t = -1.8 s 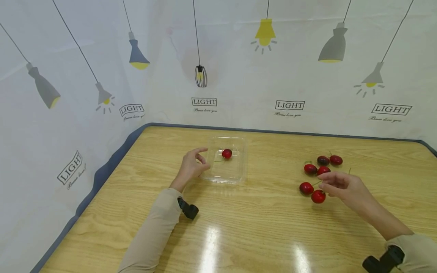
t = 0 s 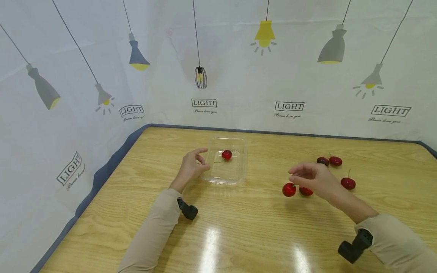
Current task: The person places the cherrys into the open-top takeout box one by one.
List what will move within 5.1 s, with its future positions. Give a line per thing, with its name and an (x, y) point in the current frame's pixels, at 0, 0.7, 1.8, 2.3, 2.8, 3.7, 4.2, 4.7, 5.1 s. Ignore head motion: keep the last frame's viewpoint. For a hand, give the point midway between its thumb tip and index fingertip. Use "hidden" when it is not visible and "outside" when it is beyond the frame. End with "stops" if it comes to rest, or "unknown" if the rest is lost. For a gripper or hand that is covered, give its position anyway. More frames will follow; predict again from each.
red cherry with stem: (289, 190) (278, 189) (260, 170) (253, 164) (245, 156) (230, 147) (226, 147) stops
right hand: (287, 174) (278, 173) (258, 157) (251, 150) (244, 144) (229, 136) (226, 136) stops

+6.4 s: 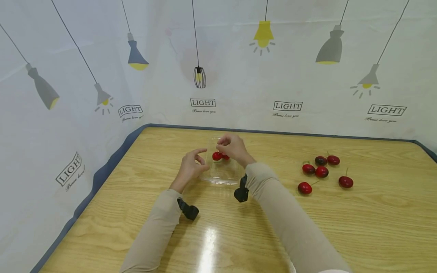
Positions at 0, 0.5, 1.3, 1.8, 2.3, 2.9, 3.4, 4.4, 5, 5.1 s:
red cherry with stem: (217, 156) (217, 159) (218, 160) (221, 163) (221, 166) stops
right hand: (219, 145) (218, 148) (218, 149) (219, 150) (220, 149) (223, 145) (226, 147) (239, 157) (259, 153) (263, 151)

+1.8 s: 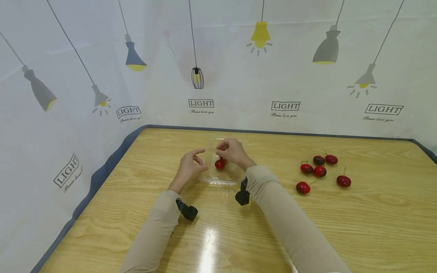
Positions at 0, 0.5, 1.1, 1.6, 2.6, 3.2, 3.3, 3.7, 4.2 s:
right hand: (218, 150) (218, 149) (222, 146) (224, 147) (237, 157) (257, 153) (261, 151) (278, 155) (298, 160)

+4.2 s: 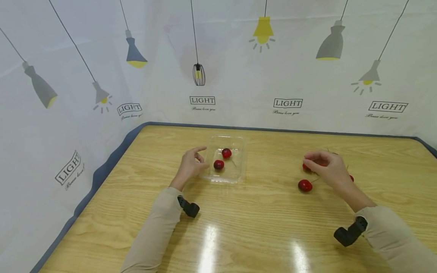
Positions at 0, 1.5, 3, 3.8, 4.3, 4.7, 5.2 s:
right hand: (300, 158) (312, 177) (312, 179) (308, 176) (307, 175) stops

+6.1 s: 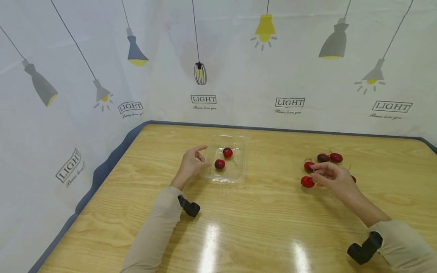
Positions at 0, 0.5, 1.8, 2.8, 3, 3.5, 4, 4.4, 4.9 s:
red cherry with stem: (307, 182) (302, 177) (283, 167) (267, 161) (261, 160) (253, 150) (245, 146) (242, 142) (238, 138)
right hand: (308, 169) (303, 167) (286, 155) (267, 150) (262, 148) (255, 138) (245, 136) (241, 131) (236, 128)

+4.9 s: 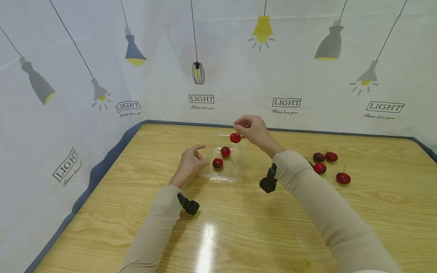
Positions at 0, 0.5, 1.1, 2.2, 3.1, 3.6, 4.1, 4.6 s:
red cherry with stem: (236, 137) (231, 138) (222, 141) (217, 146) (218, 147) (217, 148) stops
right hand: (234, 127) (231, 127) (224, 130) (219, 136) (217, 136) (216, 139) (217, 141) (217, 142)

